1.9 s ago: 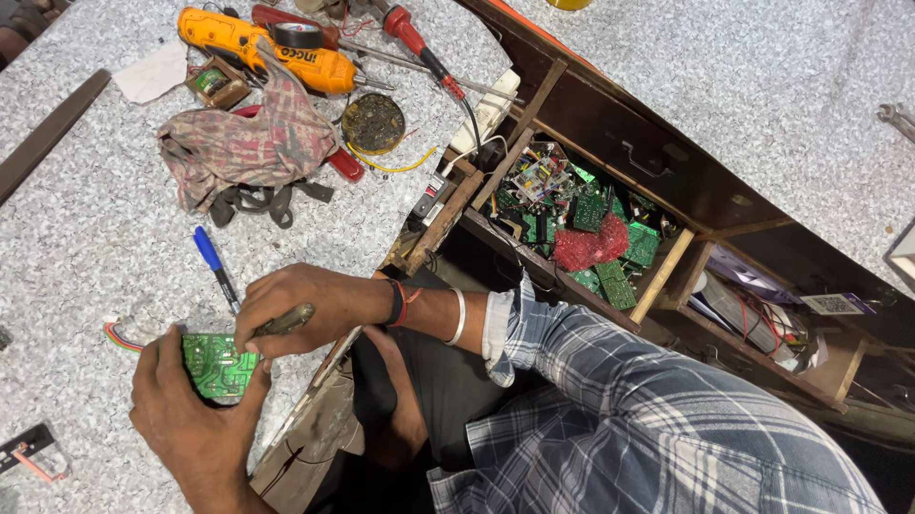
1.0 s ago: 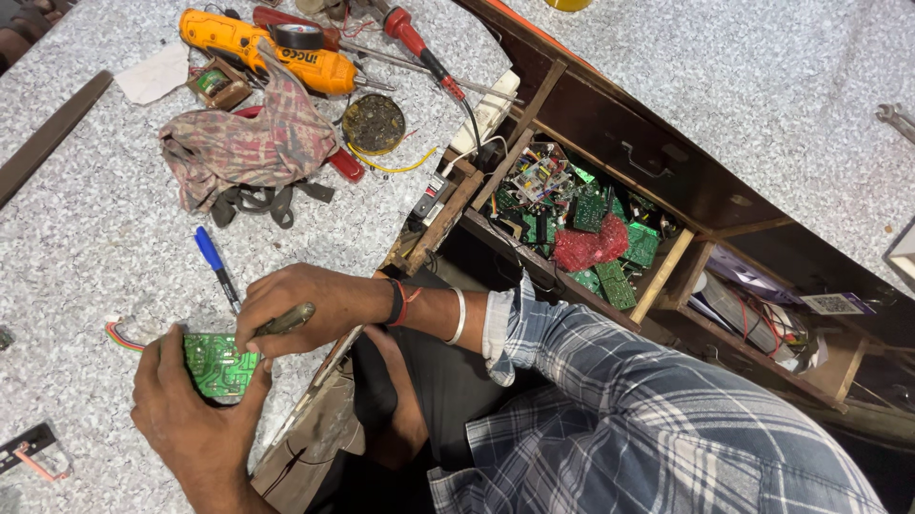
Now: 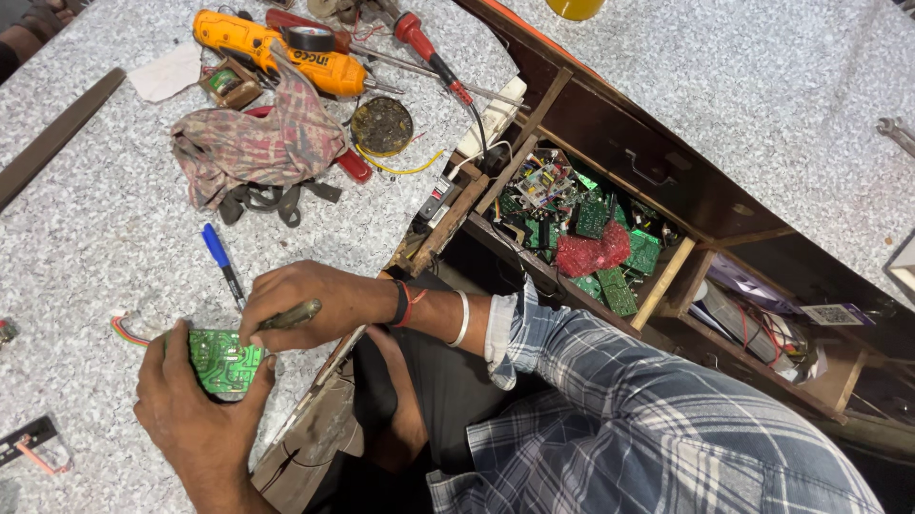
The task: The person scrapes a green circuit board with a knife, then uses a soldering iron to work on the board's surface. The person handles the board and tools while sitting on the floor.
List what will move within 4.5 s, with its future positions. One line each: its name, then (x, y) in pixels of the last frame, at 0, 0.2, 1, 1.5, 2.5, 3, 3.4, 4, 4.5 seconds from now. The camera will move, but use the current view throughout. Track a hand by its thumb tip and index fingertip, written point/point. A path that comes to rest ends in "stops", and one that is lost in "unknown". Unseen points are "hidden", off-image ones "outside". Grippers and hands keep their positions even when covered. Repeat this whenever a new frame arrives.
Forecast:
green circuit board: (223, 361) (240, 353) (266, 313) (267, 313) (215, 360) (217, 361) (216, 360) (222, 357) (230, 352)
olive-handled scraping tool: (284, 320) (300, 309) (338, 267) (335, 261) (279, 318) (279, 318) (278, 318) (285, 318) (294, 312)
left hand: (272, 363)/(182, 325) (288, 354)/(197, 316) (321, 324)/(212, 284) (321, 325)/(210, 286) (265, 363)/(170, 329) (266, 364)/(169, 328) (266, 363)/(170, 327) (272, 362)/(173, 325) (282, 359)/(178, 320)
right hand: (265, 349)/(250, 344) (279, 339)/(266, 333) (302, 289)/(292, 291) (297, 288)/(290, 288) (255, 344)/(243, 342) (255, 344)/(241, 343) (254, 347)/(241, 343) (259, 345)/(247, 341) (266, 341)/(252, 337)

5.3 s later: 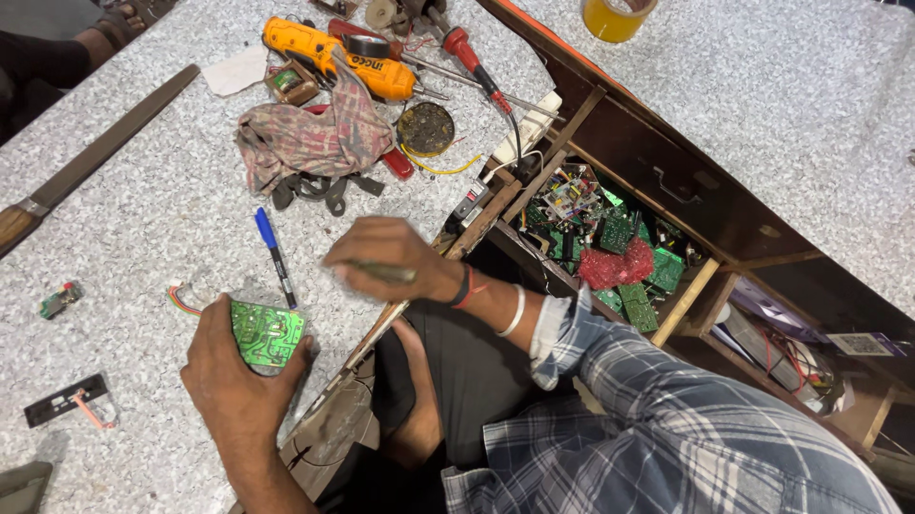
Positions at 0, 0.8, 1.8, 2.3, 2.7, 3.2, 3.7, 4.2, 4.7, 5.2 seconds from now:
green circuit board: (266, 333) (281, 305) (223, 313) (260, 295) (288, 295) (296, 268) (279, 263) (282, 270) (292, 264) (295, 260)
olive-handled scraping tool: (375, 268) (400, 241) (345, 245) (369, 219) (375, 188) (372, 217) (372, 230) (371, 236) (369, 229) (370, 241)
left hand: (311, 344)/(222, 299) (326, 313)/(241, 270) (263, 317)/(182, 294) (298, 299)/(216, 264) (330, 306)/(227, 258) (343, 289)/(252, 255) (330, 279)/(229, 246) (346, 283)/(236, 251) (347, 282)/(231, 246) (356, 276)/(239, 247)
right hand: (338, 271)/(328, 266) (375, 223)/(367, 219) (308, 236)/(304, 223) (346, 212)/(343, 203) (334, 196)/(322, 189) (339, 236)/(334, 231) (341, 250)/(333, 249) (331, 254)/(332, 246) (327, 250)/(323, 237) (326, 264)/(322, 250)

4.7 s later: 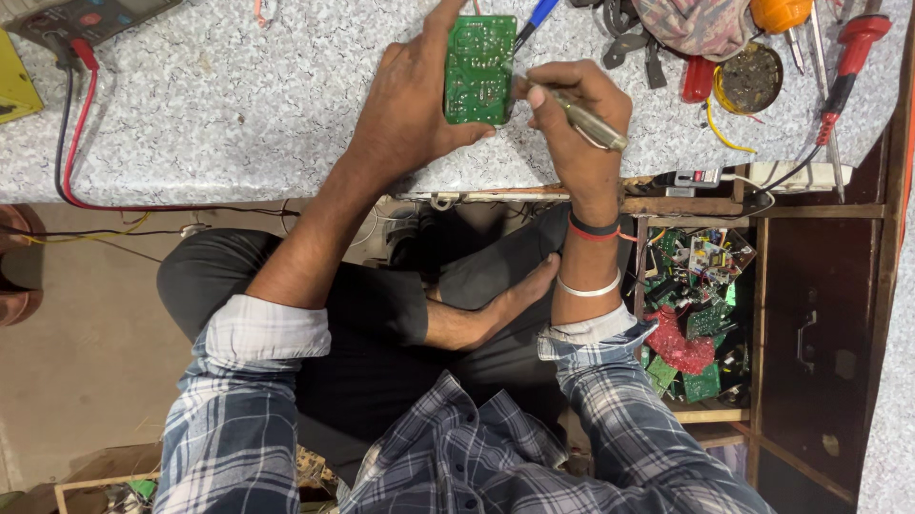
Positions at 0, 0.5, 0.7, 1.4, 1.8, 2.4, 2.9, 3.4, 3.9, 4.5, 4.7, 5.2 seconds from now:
green circuit board: (479, 70) (490, 70) (486, 73) (500, 78) (500, 78) (498, 78) stops
olive-handled scraping tool: (575, 114) (568, 125) (547, 128) (549, 146) (545, 145) (545, 147) (541, 145) (538, 143) (532, 150) (544, 142) stops
left hand: (492, 135)/outside (508, 139)/(473, 5) (508, 133)/(471, 10) (507, 143)/(485, 24) (511, 139)/(484, 25) (508, 139)/(483, 24) (508, 138)/(481, 24) (508, 136)/(479, 23) (501, 138)/(479, 25) (499, 146)/(477, 24) stops
right hand: (528, 91)/(532, 77) (516, 103)/(523, 88) (505, 104)/(515, 87) (510, 114)/(515, 116) (507, 111)/(513, 114) (502, 110)/(507, 112) (500, 109)/(505, 109) (498, 110)/(502, 109) (500, 115)/(504, 114) stops

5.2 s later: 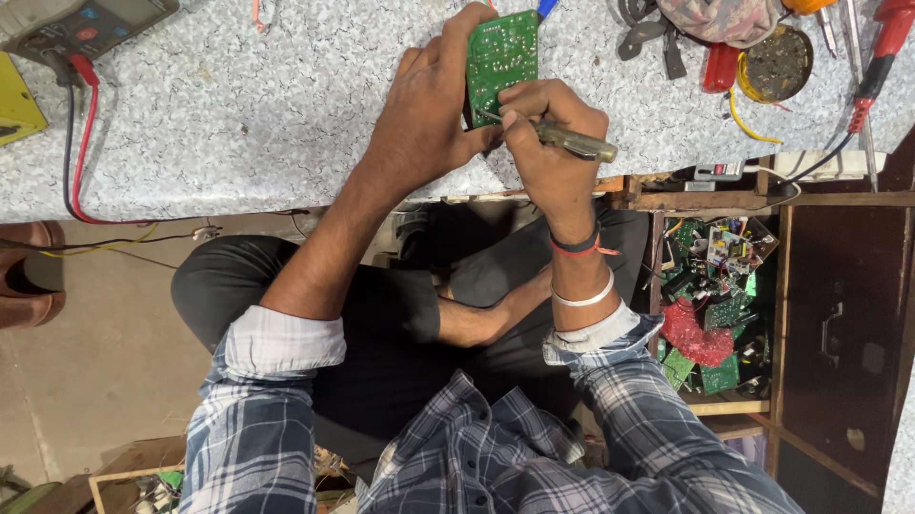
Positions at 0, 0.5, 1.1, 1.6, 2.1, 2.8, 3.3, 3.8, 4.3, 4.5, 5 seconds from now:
green circuit board: (502, 67) (501, 67) (499, 68) (501, 68) (501, 67) (503, 68) (500, 66) (503, 65) (497, 66) (492, 63) (507, 37)
olive-handled scraping tool: (555, 136) (553, 136) (548, 138) (551, 136) (556, 131) (563, 130) (559, 131) (559, 130) (565, 132) (608, 103) (604, 107)
left hand: (511, 139)/(484, 14) (508, 137)/(482, 12) (508, 137)/(483, 12) (506, 132)/(486, 12) (513, 126)/(486, 9) (514, 134)/(486, 11) (510, 131)/(482, 10) (516, 131)/(486, 11) (507, 132)/(484, 10) (497, 125)/outside (499, 121)/outside
right hand: (511, 112)/(512, 113) (509, 111)/(512, 111) (509, 109)/(512, 109) (515, 106)/(516, 107) (512, 106)/(515, 107) (515, 108)/(517, 106) (512, 108)/(515, 108) (513, 107)/(517, 106) (528, 102)/(528, 103) (579, 69)/(575, 51) (547, 76)/(561, 58)

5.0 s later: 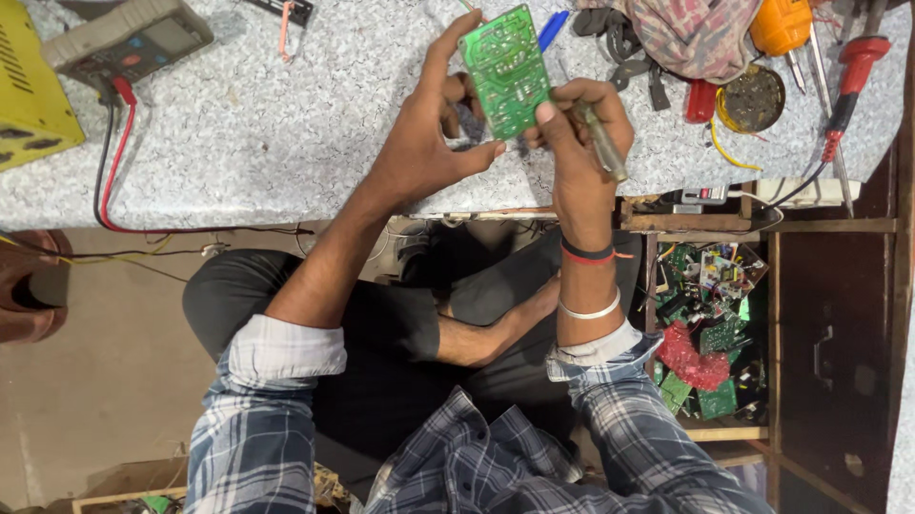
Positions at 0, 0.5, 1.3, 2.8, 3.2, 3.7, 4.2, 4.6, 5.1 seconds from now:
green circuit board: (506, 73) (491, 73) (486, 109) (480, 111) (468, 85) (464, 82) (477, 81) (476, 84) (466, 85)
olive-handled scraping tool: (596, 137) (584, 132) (572, 145) (562, 144) (546, 150) (535, 156) (533, 155) (531, 155) (525, 158)
left hand: (499, 149)/(467, 23) (493, 113)/(453, 28) (477, 98)/(426, 134) (474, 106)/(441, 105) (489, 132)/(442, 24) (470, 135)/(440, 28) (457, 122)/(458, 106) (459, 121)/(461, 111) (453, 124)/(450, 114)
right hand: (543, 108)/(556, 93) (537, 111)/(553, 74) (523, 114)/(533, 97) (503, 121)/(521, 107) (492, 139)/(507, 112) (480, 141)/(492, 117) (465, 135)/(481, 119) (466, 138)/(480, 119) (457, 139)/(471, 124)

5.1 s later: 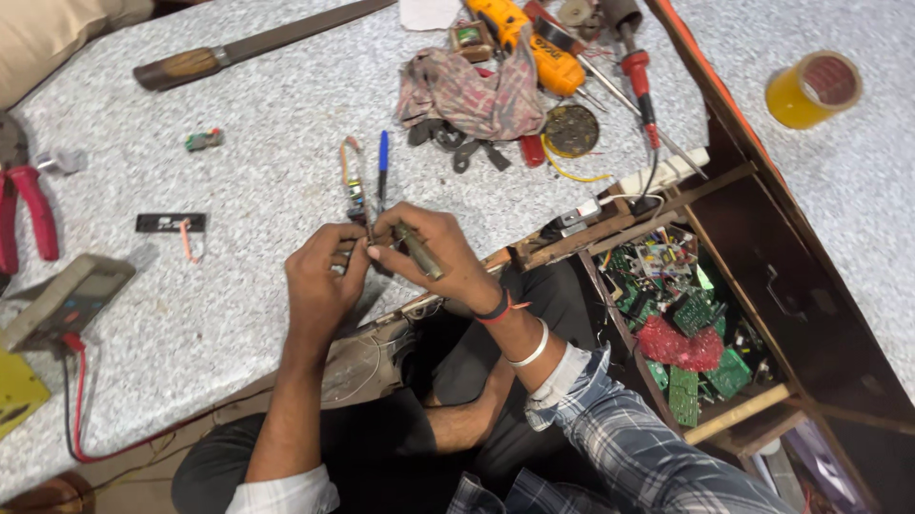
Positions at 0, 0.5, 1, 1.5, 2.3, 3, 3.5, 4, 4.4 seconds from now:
green circuit board: (362, 207) (339, 208) (337, 204) (323, 215) (331, 201) (308, 197) (319, 202) (350, 202) (356, 204)
olive-handled scraping tool: (415, 248) (405, 251) (406, 250) (364, 179) stops
red soldering iron: (638, 80) (638, 80) (638, 80) (638, 80) (635, 84) (680, 107) (657, 125) (666, 132) (645, 134)
left hand: (367, 239)/(361, 233) (336, 244)/(334, 238) (332, 240)/(328, 231) (311, 232)/(311, 230) (316, 225)/(318, 216) (296, 223)/(295, 220) (311, 225)/(310, 225) (344, 226)/(345, 223) (351, 225)/(350, 223)
right hand: (372, 251)/(378, 234) (347, 262)/(353, 241) (346, 258)/(348, 229) (351, 229)/(362, 236) (642, 112)/(621, 69) (630, 110)/(641, 92) (631, 119)/(629, 110) (649, 133)/(648, 118) (636, 134)/(636, 119)

